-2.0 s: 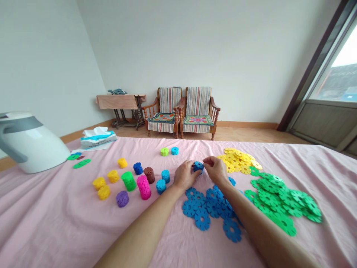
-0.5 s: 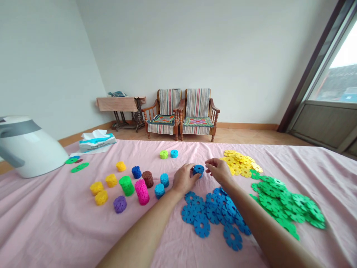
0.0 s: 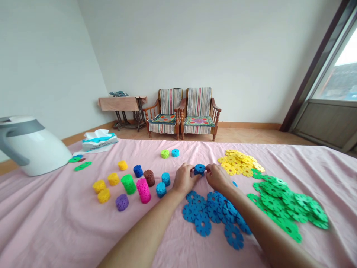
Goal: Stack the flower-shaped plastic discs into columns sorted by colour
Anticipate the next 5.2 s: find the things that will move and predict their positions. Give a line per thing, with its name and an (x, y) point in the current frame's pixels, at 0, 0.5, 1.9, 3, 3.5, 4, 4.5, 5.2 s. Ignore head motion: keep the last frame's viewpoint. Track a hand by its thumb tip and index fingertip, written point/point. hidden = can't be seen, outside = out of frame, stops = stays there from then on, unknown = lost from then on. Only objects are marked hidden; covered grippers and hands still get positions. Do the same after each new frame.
blue flower disc: hidden hidden hidden (228, 183) (199, 165) stops
left hand: (201, 175)/(197, 172) (203, 173)/(198, 168) (201, 171)/(199, 167) (200, 172)/(198, 163) (200, 172)/(198, 168) (201, 173)/(198, 165) (199, 177)/(196, 173) (199, 177)/(196, 176)
right hand: (209, 173)/(205, 171) (214, 169)/(209, 166) (203, 165)/(203, 167) (224, 181)/(227, 181) (201, 162)/(202, 164) (206, 163)/(206, 166) (209, 156)/(202, 163) (207, 158)/(200, 164)

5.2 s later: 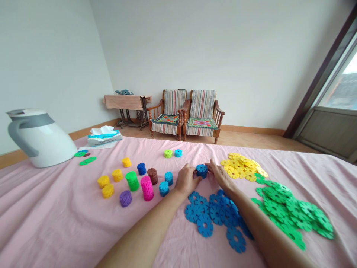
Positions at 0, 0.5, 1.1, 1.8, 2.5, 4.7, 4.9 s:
blue flower disc: hidden hidden hidden (221, 194) (211, 182) (202, 168) (202, 168)
left hand: (201, 178)/(198, 177) (192, 177)/(197, 170) (196, 190)/(201, 189) (200, 203)/(207, 204) (197, 202)/(200, 189) (201, 180)/(199, 169) (203, 181)/(201, 172)
right hand: (211, 160)/(203, 165) (221, 159)/(217, 164) (231, 198)/(229, 191) (225, 195)/(224, 189) (210, 175)/(212, 177) (214, 177)/(207, 167) (213, 178)/(205, 169)

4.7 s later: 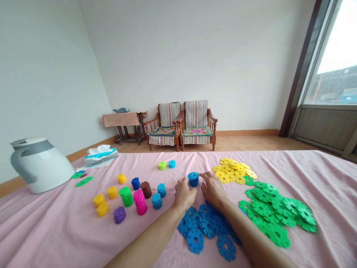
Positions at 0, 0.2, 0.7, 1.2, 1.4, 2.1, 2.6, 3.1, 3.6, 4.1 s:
stack of pink discs: (139, 197) (139, 197) (139, 197) (139, 197) (138, 198) (139, 198) (140, 199) (136, 195) (133, 222) (134, 224)
left hand: (193, 188)/(191, 178) (195, 189)/(193, 181) (163, 191)/(169, 182) (135, 205)/(141, 193) (138, 205)/(143, 193) (140, 207)/(144, 199) (139, 206)/(143, 203) (135, 203)/(139, 200) (129, 227)/(132, 226) (130, 231)/(134, 226)
right hand: (204, 184)/(198, 175) (204, 185)/(197, 177) (212, 182)/(208, 178) stops

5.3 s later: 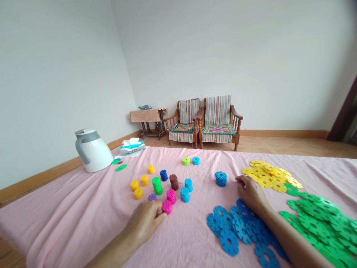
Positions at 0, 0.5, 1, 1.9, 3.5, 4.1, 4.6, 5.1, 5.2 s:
stack of green discs: (156, 182) (156, 182) (157, 183) (157, 182) hidden (151, 190) stops
left hand: (162, 215)/(157, 221) (151, 186)/(159, 175) (157, 190)/(162, 183) (157, 189)/(160, 184) unknown

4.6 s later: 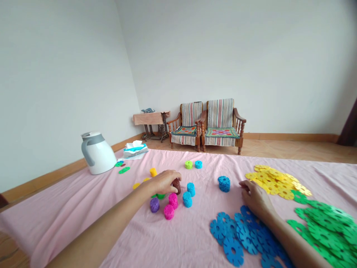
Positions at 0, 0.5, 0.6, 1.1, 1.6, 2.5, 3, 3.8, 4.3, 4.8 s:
stack of brown discs: (176, 183) (176, 183) (176, 183) (175, 182) (178, 173) (177, 181) (179, 180) (178, 182) hidden hidden
left hand: (176, 192)/(181, 183) (176, 190)/(178, 186) (176, 190)/(178, 187) (174, 189)/(176, 186) (175, 179)/(179, 178) (184, 183)/(182, 181) (185, 181)/(184, 179) stops

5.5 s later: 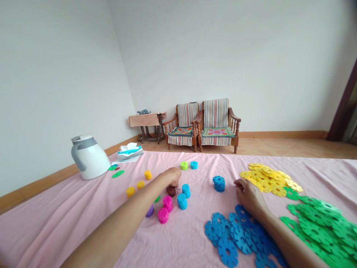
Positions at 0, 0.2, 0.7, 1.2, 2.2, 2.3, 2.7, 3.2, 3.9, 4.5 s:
left hand: (180, 184)/(178, 181) (180, 181)/(179, 178) (170, 179)/(172, 175) (167, 181)/(179, 178) (170, 181)/(178, 177) (167, 181)/(173, 180) (164, 194)/(174, 190) (166, 193)/(174, 192) (168, 194)/(174, 191) (169, 194)/(170, 192)

